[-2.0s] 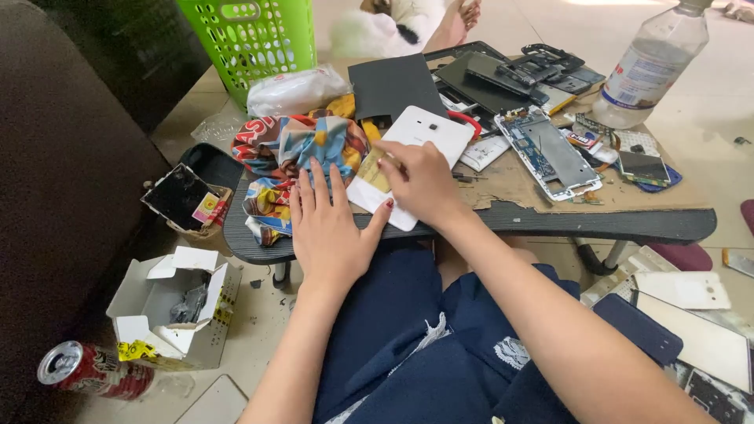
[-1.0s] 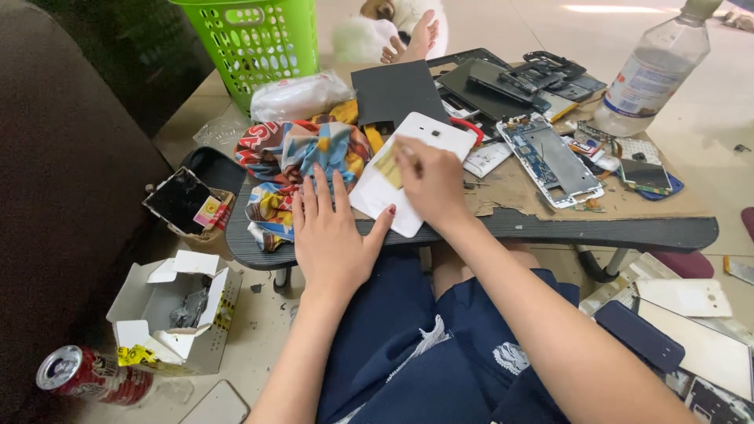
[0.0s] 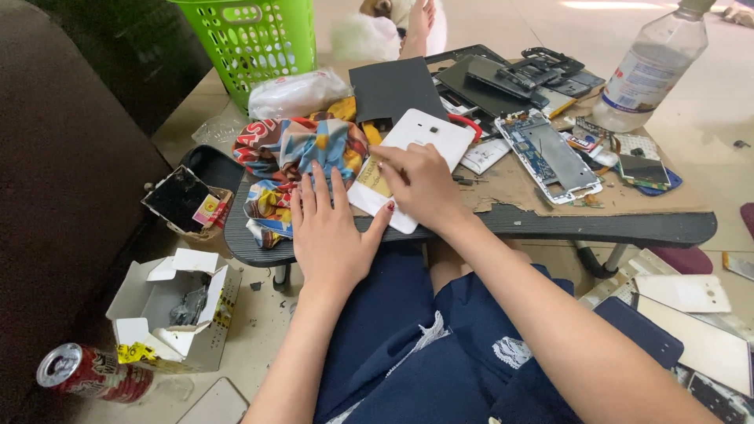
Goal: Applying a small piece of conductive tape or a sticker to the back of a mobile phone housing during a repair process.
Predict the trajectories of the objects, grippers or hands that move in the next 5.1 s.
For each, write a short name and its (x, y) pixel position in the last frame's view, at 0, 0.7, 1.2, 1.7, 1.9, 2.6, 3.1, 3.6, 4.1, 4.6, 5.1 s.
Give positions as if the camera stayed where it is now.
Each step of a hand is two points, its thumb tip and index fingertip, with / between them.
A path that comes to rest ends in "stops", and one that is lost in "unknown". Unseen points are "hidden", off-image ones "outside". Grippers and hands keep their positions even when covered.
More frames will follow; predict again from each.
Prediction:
small yellow sticker sheet: (375, 177) (380, 174) (373, 179) (375, 178) (383, 171) (393, 164) (392, 167) (448, 126) (425, 136) (424, 141) (418, 135)
right hand: (384, 164)/(371, 153) (389, 162)/(377, 151) (384, 167)/(374, 157) (387, 168)/(375, 157) (393, 161)/(380, 149) (405, 151)/(396, 140) (402, 155)/(395, 145) (458, 115)/(449, 101) (437, 127)/(427, 113) (434, 131)/(423, 123) (427, 122)/(416, 115)

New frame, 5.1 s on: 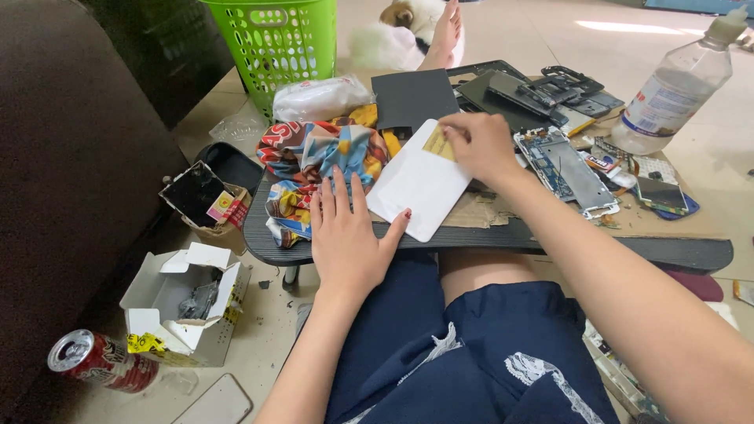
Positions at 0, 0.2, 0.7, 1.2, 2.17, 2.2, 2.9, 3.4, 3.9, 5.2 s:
small yellow sticker sheet: (441, 143) (431, 144) (438, 131) (411, 164) (451, 171) (459, 168) (444, 176) (453, 170) stops
right hand: (450, 130)/(439, 123) (437, 134)/(428, 127) (444, 116)/(438, 110) (414, 150)/(405, 145) (464, 161)/(456, 152) (471, 158)/(463, 148) (456, 167)/(446, 159) (465, 160)/(457, 148) (471, 160)/(462, 149) (465, 162)/(455, 151)

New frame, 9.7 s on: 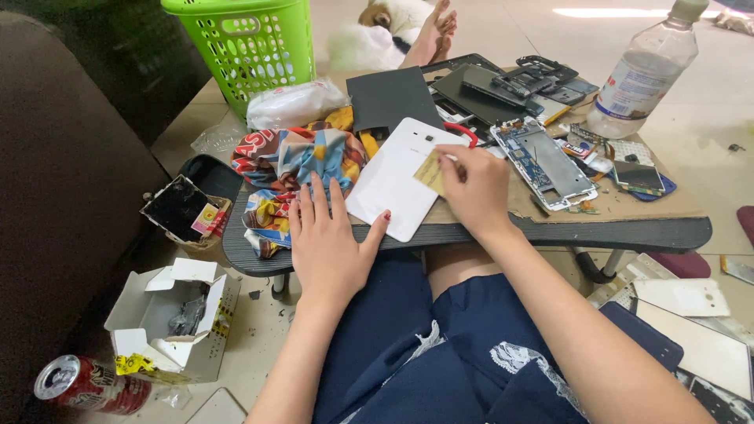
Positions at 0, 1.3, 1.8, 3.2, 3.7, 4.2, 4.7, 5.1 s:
small yellow sticker sheet: (431, 171) (424, 172) (432, 167) (429, 171) (424, 172) (419, 177) (417, 180) (425, 172)
right hand: (445, 160)/(433, 152) (437, 160)/(428, 152) (448, 158)/(438, 148) (443, 158)/(434, 151) (439, 163)/(426, 155) (432, 169)/(423, 161) (430, 168)/(419, 164) (439, 163)/(427, 156)

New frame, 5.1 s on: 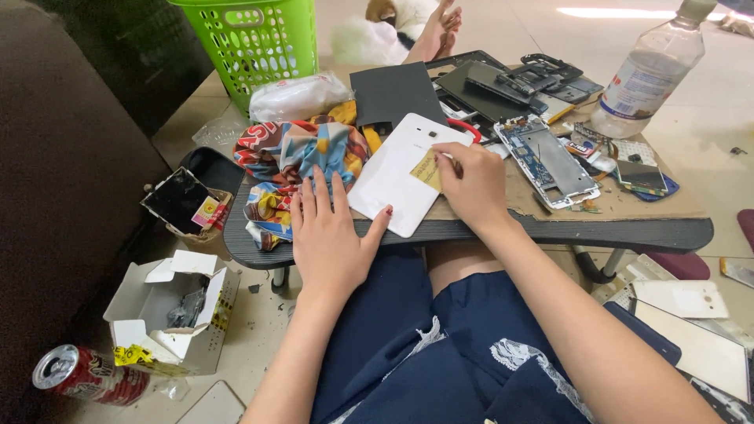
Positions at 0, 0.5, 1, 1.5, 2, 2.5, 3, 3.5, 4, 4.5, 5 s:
small yellow sticker sheet: (428, 168) (426, 171) (423, 176) (419, 182) (420, 180) (422, 179) (417, 178) (402, 151) (393, 158) (410, 142) (418, 134)
right hand: (441, 160)/(430, 153) (439, 164)/(428, 157) (436, 166)/(425, 160) (433, 170)/(421, 164) (434, 171)/(424, 165) (437, 169)/(427, 165) (428, 165)/(419, 164) (408, 140)/(402, 116) (396, 145)/(388, 121) (417, 131)/(416, 115) (422, 120)/(420, 107)

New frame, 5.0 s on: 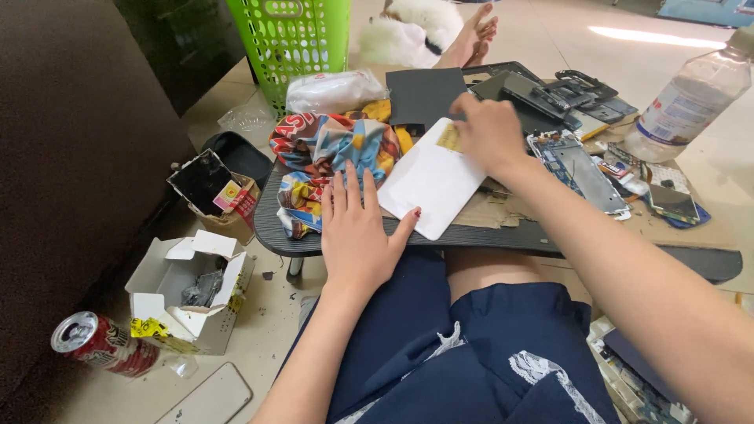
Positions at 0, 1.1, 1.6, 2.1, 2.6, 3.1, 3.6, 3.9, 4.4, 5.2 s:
small yellow sticker sheet: (451, 138) (464, 168) (476, 182) (473, 172) (467, 176) (467, 176) (468, 177) (465, 179) (469, 178) (473, 176)
right hand: (457, 124)/(456, 111) (475, 157)/(472, 142) (492, 168)/(493, 158) (484, 170)/(486, 157) (474, 174)/(478, 159) (474, 173)/(477, 157) (476, 173)/(480, 158) (471, 175)/(476, 159) (475, 174)/(481, 159) (483, 170)/(487, 157)

